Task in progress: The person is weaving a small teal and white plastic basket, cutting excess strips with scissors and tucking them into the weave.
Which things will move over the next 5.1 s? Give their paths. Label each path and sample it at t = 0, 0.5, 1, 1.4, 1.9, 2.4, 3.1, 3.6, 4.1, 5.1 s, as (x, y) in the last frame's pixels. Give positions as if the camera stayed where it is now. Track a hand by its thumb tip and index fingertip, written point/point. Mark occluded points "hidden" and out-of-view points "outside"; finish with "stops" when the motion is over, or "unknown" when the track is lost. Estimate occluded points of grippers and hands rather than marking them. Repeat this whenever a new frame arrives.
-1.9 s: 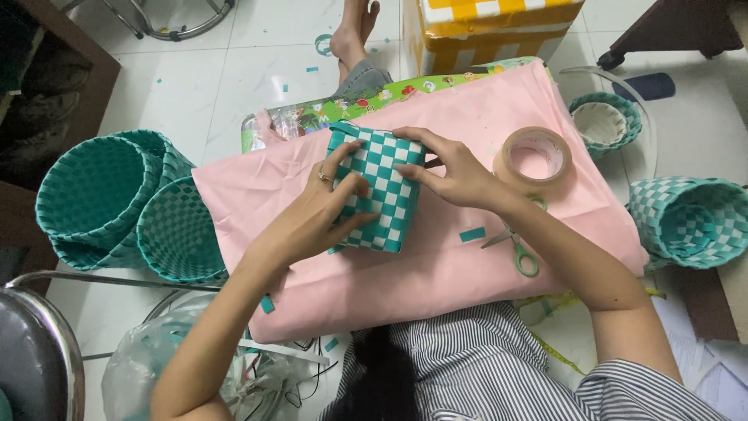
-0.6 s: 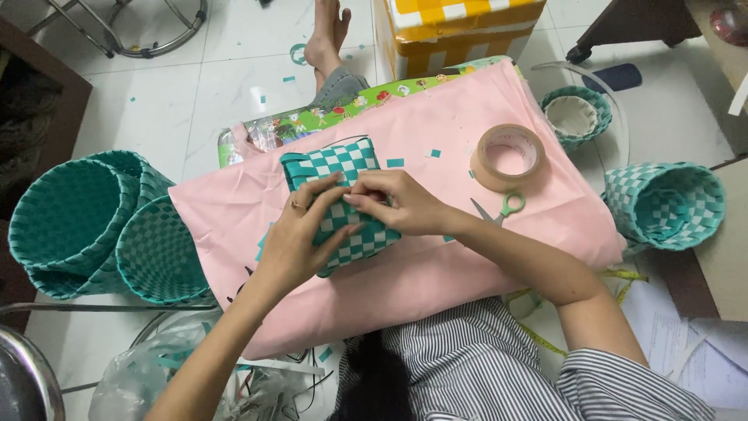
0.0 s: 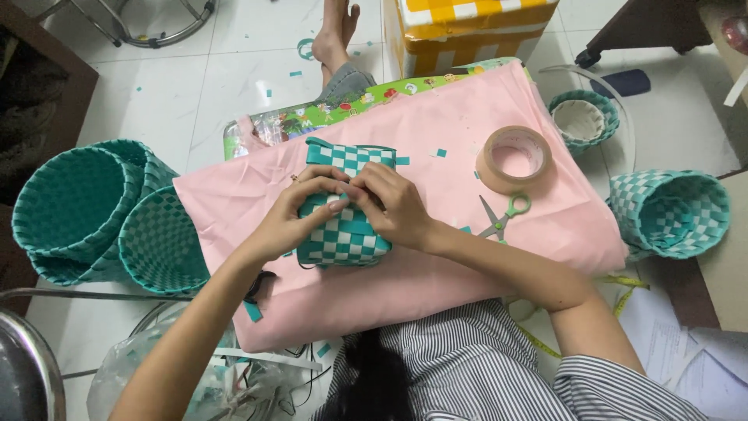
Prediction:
small teal and white checkered woven basket: (346, 203) (342, 199) (344, 195) (343, 194) (343, 194) (342, 195) (343, 193) stops
left hand: (344, 205)/(348, 196) (350, 207)/(343, 205) (347, 210)/(337, 207) (344, 209)/(338, 210) (341, 209)/(336, 211) (340, 213)/(336, 217) (343, 209)/(334, 215) (343, 197)/(335, 209) (315, 187)/(293, 158) (320, 188)/(303, 164)
right hand: (349, 186)/(351, 198) (352, 175)/(362, 136) (350, 176)/(367, 129) (349, 176)/(364, 127) (349, 177)/(366, 127) (348, 179)/(363, 128) (350, 175)/(367, 126) (348, 173)/(361, 120) (354, 204)/(337, 187) (358, 212)/(339, 192)

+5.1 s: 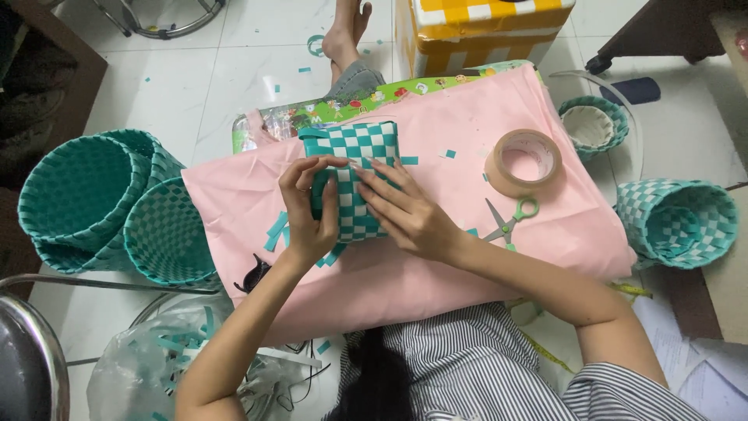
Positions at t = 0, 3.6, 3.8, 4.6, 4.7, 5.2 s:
small teal and white checkered woven basket: (352, 182) (391, 154) (391, 152) (393, 158) (388, 152) (390, 129)
left hand: (331, 181)/(317, 156) (327, 139)/(343, 144) (327, 138)/(342, 144) (334, 147)/(338, 139) (319, 138)/(309, 122) (407, 179)/(325, 113)
right hand: (368, 207)/(351, 186) outside (735, 384)/outside (408, 192)/(433, 95) (401, 184)/(434, 92) (411, 162)/(479, 85)

